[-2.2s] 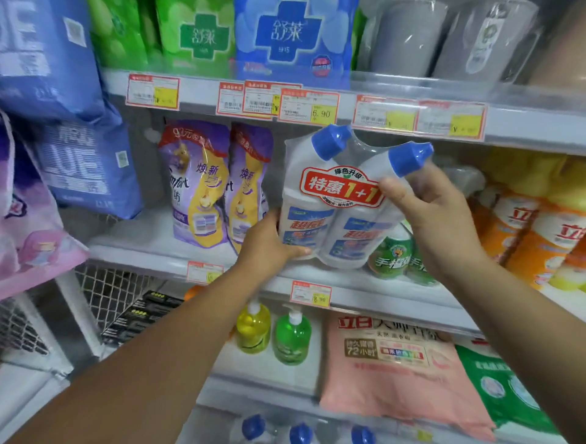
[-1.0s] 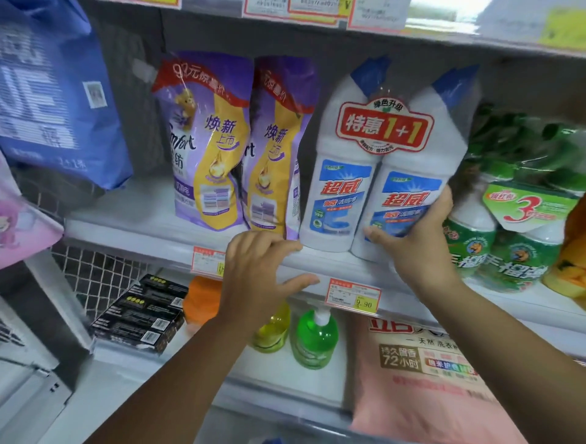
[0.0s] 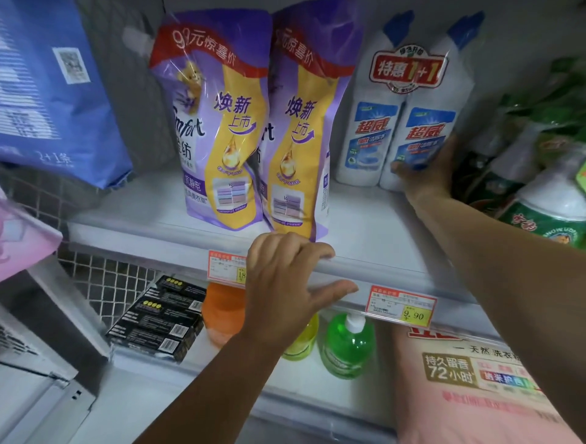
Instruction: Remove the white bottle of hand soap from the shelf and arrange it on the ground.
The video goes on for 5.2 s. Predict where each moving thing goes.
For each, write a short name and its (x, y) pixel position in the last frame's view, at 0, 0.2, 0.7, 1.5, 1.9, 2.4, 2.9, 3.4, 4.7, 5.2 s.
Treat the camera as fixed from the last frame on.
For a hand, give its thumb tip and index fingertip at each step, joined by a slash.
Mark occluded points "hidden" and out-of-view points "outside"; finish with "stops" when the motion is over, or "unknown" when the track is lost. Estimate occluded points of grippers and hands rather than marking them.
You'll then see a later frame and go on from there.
twin pack of white cleaner bottles with blue caps: (403, 110) (401, 109) (426, 148) (426, 148) (426, 148) hidden hidden hidden hidden hidden
twin pack of white cleaner bottles with blue caps: outside outside outside outside hidden (452, 144) (433, 140) (412, 127) (414, 116) (477, 167)
left hand: (354, 277)/(328, 253) (355, 277)/(329, 253) outside/(326, 402) outside/(330, 422) (450, 361)/(425, 176) (336, 287)/(303, 247) (336, 288)/(313, 251) (334, 286)/(313, 250) (327, 288)/(309, 244) outside
right hand: (389, 168)/(431, 135) (389, 168)/(431, 140) (440, 366)/(445, 326) outside/(429, 439) outside (458, 186)/(500, 136) (438, 173)/(480, 146) (409, 187)/(438, 163) (407, 187)/(420, 169) outside

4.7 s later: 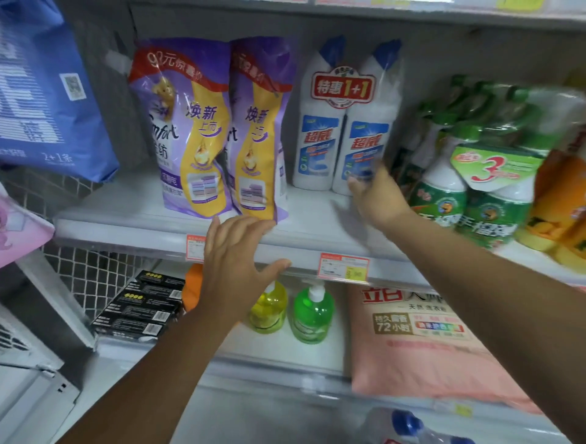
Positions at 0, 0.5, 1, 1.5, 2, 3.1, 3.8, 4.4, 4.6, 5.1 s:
twin pack of white cleaner bottles with blue caps: (346, 121) (378, 156) (378, 156) (378, 156) hidden hidden hidden hidden hidden hidden
twin pack of white cleaner bottles with blue caps: outside outside outside (439, 415) (398, 133) (360, 141) (348, 136) (322, 148) stops
twin pack of white cleaner bottles with blue caps: (412, 432) (412, 432) (412, 432) (412, 432) (412, 432) (412, 432) (412, 432) (412, 432) outside outside
left hand: (288, 259)/(272, 225) outside/(380, 404) outside outside/(379, 370) (330, 213)/(309, 157) (289, 252)/(272, 224) (287, 252)/(270, 225) outside/(374, 376) (386, 442)/(385, 387) outside/(404, 389)
right hand: (349, 177)/(361, 162) (472, 431)/(473, 435) outside outside/(526, 365) (413, 195)/(445, 156) (364, 191)/(397, 160) (351, 176)/(379, 154) (478, 443)/(485, 397) outside/(452, 428) outside/(478, 437)

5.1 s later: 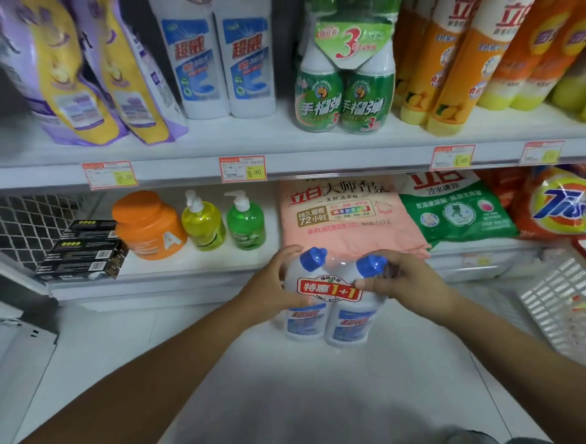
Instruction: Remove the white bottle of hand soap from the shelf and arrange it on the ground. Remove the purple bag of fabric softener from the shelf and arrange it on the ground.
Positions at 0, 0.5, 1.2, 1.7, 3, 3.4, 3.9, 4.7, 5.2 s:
twin pack of white cleaner bottles with blue caps: (331, 298) (252, 171) (209, 27) (221, 29) (222, 28) (212, 17) stops
purple fabric softener pouch: (128, 71) (128, 71) (128, 71) (128, 71) (128, 71) (128, 71) (117, 33) (266, 139) (317, 211)
left hand: (315, 305)/(309, 256) (227, 201)/(215, 145) (179, 173)/(150, 140) (181, 175)/(153, 143) (165, 180)/(143, 141) (152, 167)/(129, 130) (135, 154)/(100, 116) (243, 253)/(248, 221) (290, 318)/(281, 266)
right hand: (354, 284)/(355, 270) (287, 213)/(308, 161) (246, 59)/(252, 32) (249, 107)/(273, 61) (228, 98)/(271, 30) (142, 64)/(173, 12) outside/(116, 18) (303, 94)/(294, 85) (431, 108)/(402, 120)

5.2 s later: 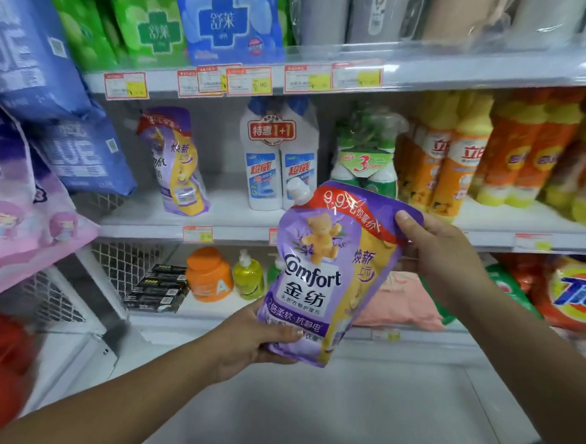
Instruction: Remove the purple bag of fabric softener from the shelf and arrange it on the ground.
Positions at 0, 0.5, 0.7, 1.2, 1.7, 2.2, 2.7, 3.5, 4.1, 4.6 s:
purple fabric softener pouch: (331, 270) (335, 289) (340, 302) (354, 310) (351, 313) (342, 317) (321, 315) (327, 336) (320, 369) (324, 392)
left hand: (305, 337)/(304, 306) (315, 348)/(310, 312) (313, 331)/(305, 320) (310, 354)/(287, 297) (304, 365)/(293, 304) (362, 403)/(336, 293) (292, 284)/(298, 279) (297, 284)/(301, 278) (293, 347)/(295, 337) (282, 336)/(285, 320)
right hand: (396, 214)/(380, 219) (402, 237)/(384, 242) (403, 229)/(387, 248) (393, 259)/(389, 240) (390, 271)/(364, 242) (355, 281)/(341, 241) (358, 280)/(346, 239) (338, 301)/(337, 296) (329, 357)/(331, 361) (324, 360)/(325, 344)

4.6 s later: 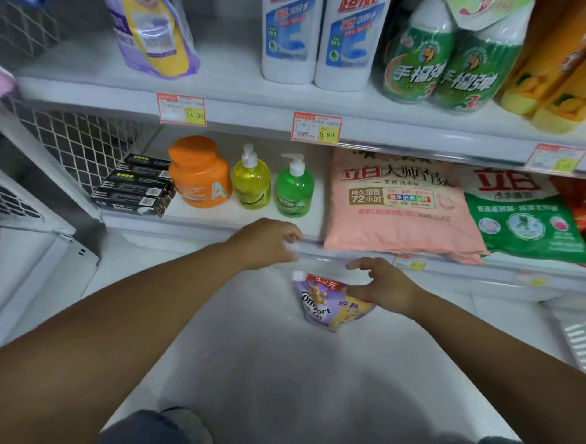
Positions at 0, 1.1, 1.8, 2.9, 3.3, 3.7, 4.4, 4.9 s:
purple fabric softener pouch: (154, 37) outside (321, 102) (453, 284) (464, 269) (444, 272) (425, 296) (410, 273)
left hand: (296, 257)/(300, 238) (165, 118)/(134, 73) (278, 223)/(286, 181) (405, 402)/(379, 288) (411, 360)/(370, 300) (391, 352)/(335, 282) (389, 353)/(373, 306) (373, 219)/(361, 202)
right hand: (344, 288)/(344, 270) outside (383, 3)/(370, 22) outside/(584, 125) outside/(522, 138) (579, 201)/outside (581, 142)/(552, 149) (506, 131)/(534, 147)

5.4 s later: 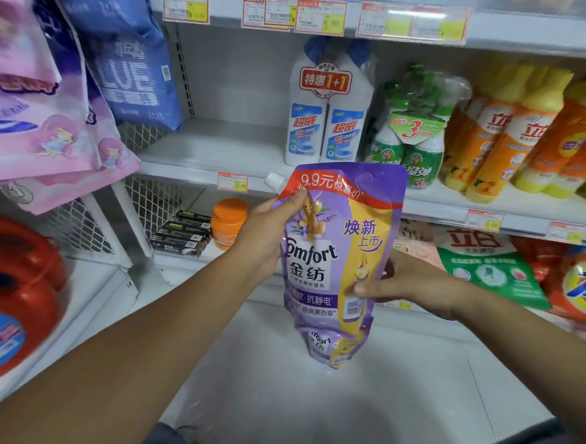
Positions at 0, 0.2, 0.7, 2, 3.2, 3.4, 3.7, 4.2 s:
purple fabric softener pouch: (333, 346) (333, 346) (333, 346) hidden (333, 332) (328, 331) (331, 299) (287, 181)
purple fabric softener pouch: (337, 245) (330, 249) (323, 236) (223, 104) (209, 108) stops
left hand: (305, 195)/(312, 204) (299, 191)/(307, 202) (292, 180)/(300, 188) (214, 149)/(193, 130) (316, 320)/(308, 289) (310, 323)/(283, 284) (309, 308)/(302, 278) (268, 180)/(272, 178)
right hand: (350, 292)/(340, 266) (351, 267)/(343, 263) (333, 266)/(331, 243) (205, 128)/(220, 119) (346, 327)/(345, 309) (342, 313)/(341, 323) (341, 262)/(339, 268) (300, 194)/(319, 151)

